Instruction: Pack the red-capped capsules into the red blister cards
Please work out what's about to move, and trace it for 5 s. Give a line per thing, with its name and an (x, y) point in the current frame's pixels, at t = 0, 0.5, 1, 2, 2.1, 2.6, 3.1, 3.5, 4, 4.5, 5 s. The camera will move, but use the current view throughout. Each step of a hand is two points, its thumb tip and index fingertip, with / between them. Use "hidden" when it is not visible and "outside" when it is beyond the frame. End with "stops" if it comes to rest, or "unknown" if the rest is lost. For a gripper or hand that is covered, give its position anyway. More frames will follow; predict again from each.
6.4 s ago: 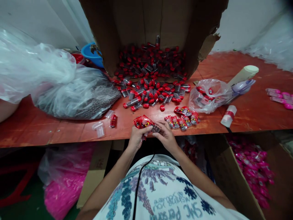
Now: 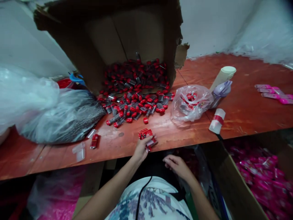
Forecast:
stack of red blister cards: (147, 137) (112, 147) (102, 148) (116, 144) (114, 144) (113, 144) (112, 143) (111, 145) (112, 145) (112, 146) (106, 145)
red-capped capsule: hidden hidden (133, 109) (138, 137) (134, 138) (125, 143) (125, 146) stops
left hand: (154, 135)/(154, 134) (117, 147)/(118, 145) (107, 142)/(108, 142) (121, 139)/(120, 138) (119, 138)/(118, 138) (118, 137)/(116, 138) (117, 138)/(116, 139) (117, 139)/(116, 139) (117, 139)/(116, 140) (117, 141)/(117, 141) (114, 147)/(116, 144)
right hand: (166, 158)/(163, 161) (125, 148)/(122, 141) (130, 114)/(130, 108) (135, 140)/(135, 134) (130, 144)/(130, 138) (125, 151)/(123, 139) (125, 153)/(123, 141) (126, 153)/(126, 140) (125, 155)/(123, 144) (123, 156)/(124, 144) (125, 153)/(127, 143)

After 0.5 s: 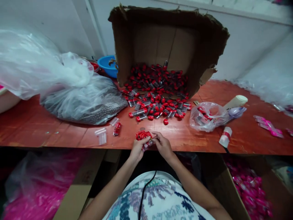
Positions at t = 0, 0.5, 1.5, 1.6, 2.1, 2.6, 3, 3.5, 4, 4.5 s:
stack of red blister cards: (144, 137) (134, 135) (143, 135) (142, 135) (142, 134) (142, 134) (141, 135) (142, 136) (142, 136) (143, 133)
red-capped capsule: hidden (161, 109) (163, 134) (161, 134) (155, 136) (155, 138) stops
left hand: (151, 137)/(149, 136) (140, 132)/(139, 131) (148, 132)/(147, 131) (147, 131)/(147, 130) (147, 130)/(146, 130) (148, 130)/(146, 131) (148, 131)/(146, 131) (147, 131)/(146, 132) (148, 132)/(147, 133) (152, 137)/(150, 134)
right hand: (154, 140)/(152, 134) (158, 112)/(158, 107) (162, 135)/(161, 131) (159, 138)/(158, 133) (156, 143)/(154, 132) (156, 144)/(154, 134) (156, 144)/(155, 134) (156, 146)/(154, 136) stops

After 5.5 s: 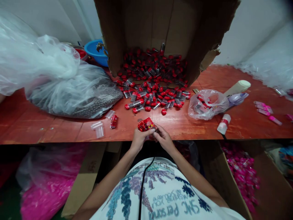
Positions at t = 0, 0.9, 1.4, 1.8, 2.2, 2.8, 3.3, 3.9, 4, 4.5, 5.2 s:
stack of red blister cards: (145, 125) (145, 129) (141, 128) (136, 126) (135, 127) (138, 127) (138, 125) (139, 124) (139, 124) (143, 125) (146, 128)
red-capped capsule: (152, 127) (169, 122) (176, 121) stops
red-capped capsule: hidden hidden hidden (150, 109) (151, 115) (154, 127) (153, 128) (153, 129) (153, 129) (154, 128) (172, 120)
left hand: (154, 131)/(152, 126) (149, 127)/(150, 126) (149, 129)/(146, 125) (144, 125)/(141, 123) (141, 123)/(139, 123) (143, 122)/(141, 122) (145, 123)/(143, 122) (150, 127)/(147, 124) (150, 128)/(147, 125) (153, 129)/(151, 125) (152, 127)/(150, 123)
right hand: (155, 134)/(154, 124) (170, 127)/(171, 124) (150, 127)/(146, 121) (151, 109)/(155, 106) (150, 120)/(150, 116) (153, 130)/(153, 121) (151, 133)/(152, 123) (152, 133)/(152, 125) (152, 133)/(152, 125) (153, 133)/(154, 122) (165, 127)/(165, 122)

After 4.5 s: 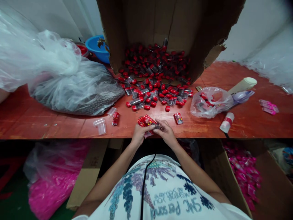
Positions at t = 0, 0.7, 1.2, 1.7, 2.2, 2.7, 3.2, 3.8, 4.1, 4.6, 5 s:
stack of red blister cards: (145, 122) (148, 125) (138, 123) (135, 123) (137, 122) (140, 122) (139, 122) (140, 122) (141, 121) (145, 121) (150, 122)
red-capped capsule: (156, 125) (174, 117) stops
red-capped capsule: hidden hidden hidden (153, 106) (150, 124) (153, 124) (153, 125) (153, 126) (153, 127) (154, 124) (161, 123)
left hand: (155, 126)/(152, 122) (154, 124)/(151, 120) (144, 121)/(141, 118) (140, 118)/(139, 118) (141, 118)/(139, 118) (144, 118)/(142, 118) (144, 118)/(141, 119) (150, 122)/(147, 121) (151, 124)/(149, 122) (155, 126)/(152, 122) (156, 124)/(154, 122)
right hand: (155, 130)/(155, 119) (166, 124)/(167, 119) (148, 121)/(142, 117) (154, 108)/(151, 106) (153, 122)/(150, 119) (156, 123)/(153, 119) (156, 123)/(153, 119) (155, 124)/(154, 122) (154, 125)/(153, 123) (154, 129)/(155, 118) (158, 125)/(157, 120)

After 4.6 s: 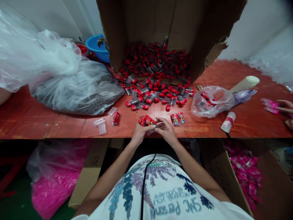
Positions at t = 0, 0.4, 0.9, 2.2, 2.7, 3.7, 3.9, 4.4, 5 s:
stack of red blister cards: (145, 122) (150, 123) (145, 124) (138, 122) (139, 120) (143, 122) stops
red-capped capsule: (155, 124) (161, 123) (170, 117) stops
red-capped capsule: hidden hidden hidden (152, 121) (153, 125) (155, 125) stops
left hand: (155, 126)/(153, 122) (157, 125)/(154, 122) (152, 123)/(149, 121) (143, 119)/(141, 118) (147, 121)/(144, 119) (154, 126)/(150, 123) stops
right hand: (155, 129)/(156, 119) (158, 126)/(157, 120) (155, 125)/(154, 119) (154, 124)/(151, 120) (155, 126)/(152, 121) (158, 125)/(155, 120) (159, 125)/(156, 121) (159, 126)/(157, 122) (157, 129)/(156, 123)

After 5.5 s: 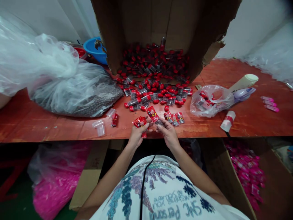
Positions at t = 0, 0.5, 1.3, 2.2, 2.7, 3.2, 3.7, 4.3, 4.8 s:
red-capped capsule: (157, 119) (156, 126) (152, 127) (157, 129) stops
left hand: (150, 124)/(147, 119) (148, 122)/(146, 123) (146, 122)/(146, 121) (154, 128)/(152, 125) (151, 126)/(151, 128) (154, 127)/(151, 127) (152, 126)/(150, 127) (152, 128)/(150, 122) (153, 128)/(150, 130)
right hand: (158, 126)/(159, 118) (156, 129)/(156, 121) (155, 129)/(153, 124) (155, 131)/(156, 126) (157, 132)/(155, 125) (158, 132)/(158, 125) (157, 133)/(157, 124) (155, 131)/(155, 124) (156, 131)/(156, 125)

